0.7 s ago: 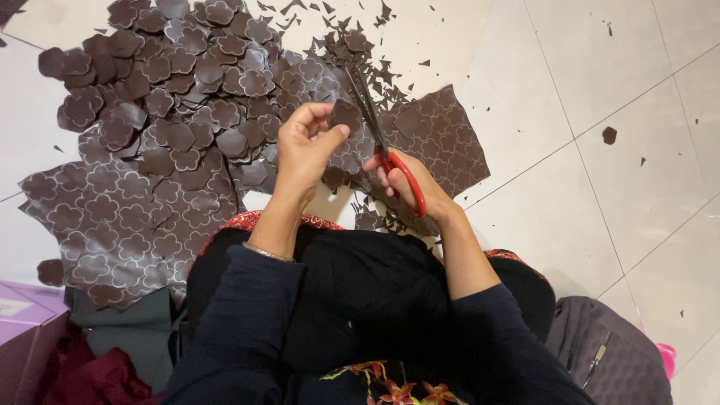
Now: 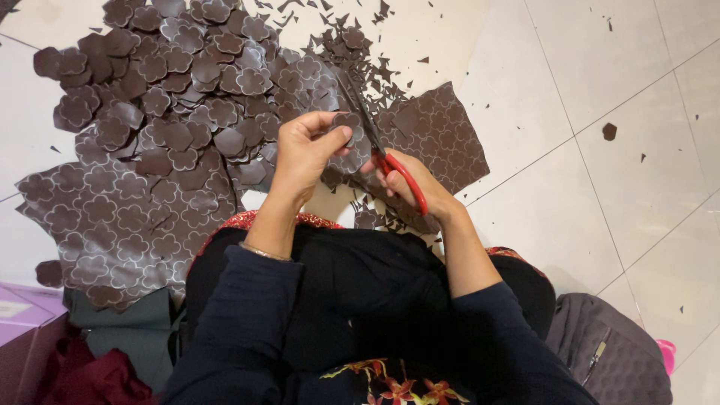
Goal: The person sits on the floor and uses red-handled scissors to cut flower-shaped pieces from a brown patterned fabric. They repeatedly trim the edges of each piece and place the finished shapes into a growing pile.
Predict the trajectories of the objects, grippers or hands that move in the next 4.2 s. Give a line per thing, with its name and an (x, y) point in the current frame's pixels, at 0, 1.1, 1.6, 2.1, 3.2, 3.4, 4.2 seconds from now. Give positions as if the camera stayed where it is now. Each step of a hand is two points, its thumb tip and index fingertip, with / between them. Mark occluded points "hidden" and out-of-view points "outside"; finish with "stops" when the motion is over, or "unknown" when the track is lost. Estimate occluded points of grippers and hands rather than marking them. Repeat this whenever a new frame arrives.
red-handled scissors: (380, 151) (382, 157) (380, 154) (377, 151) (388, 157) (386, 157) (406, 134)
small brown flower-shaped fabric piece: (347, 127) (343, 126) (344, 123) (342, 119) (337, 121) (338, 124) (270, 87)
left hand: (348, 130)/(349, 118) (344, 132)/(347, 125) (344, 127)/(345, 117) (344, 123)/(346, 116) (343, 129)/(341, 102) (342, 131)/(330, 91) (268, 94)/(246, 72)
right hand: (391, 176)/(366, 172) (401, 178)/(383, 186) (396, 178)/(367, 175) (389, 174)/(365, 175) (397, 178)/(382, 176) (395, 183)/(380, 180) (409, 138)/(395, 159)

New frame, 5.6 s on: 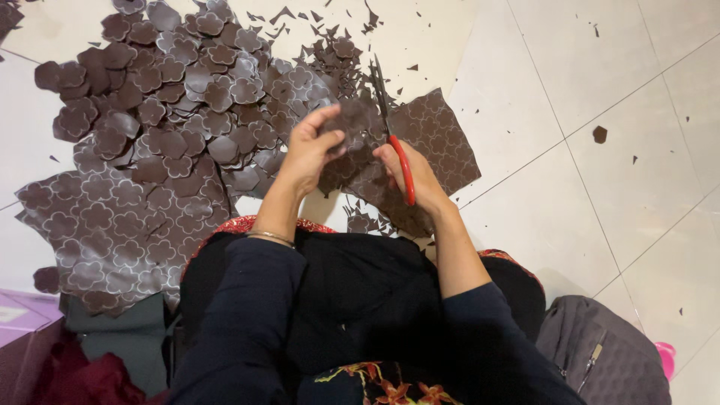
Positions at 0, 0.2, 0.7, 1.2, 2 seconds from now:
red-handled scissors: (390, 134) (382, 145) (371, 154) (369, 155) (377, 157)
brown patterned fabric strip: (354, 121) (331, 97) (331, 105) (328, 108) (321, 111)
left hand: (342, 133)/(341, 106) (327, 118)/(317, 89) (342, 125)/(324, 82) stops
right hand: (383, 147)/(377, 157) (379, 156)/(369, 164) (370, 170)/(360, 173) (372, 168)/(358, 175) (384, 167)/(381, 188)

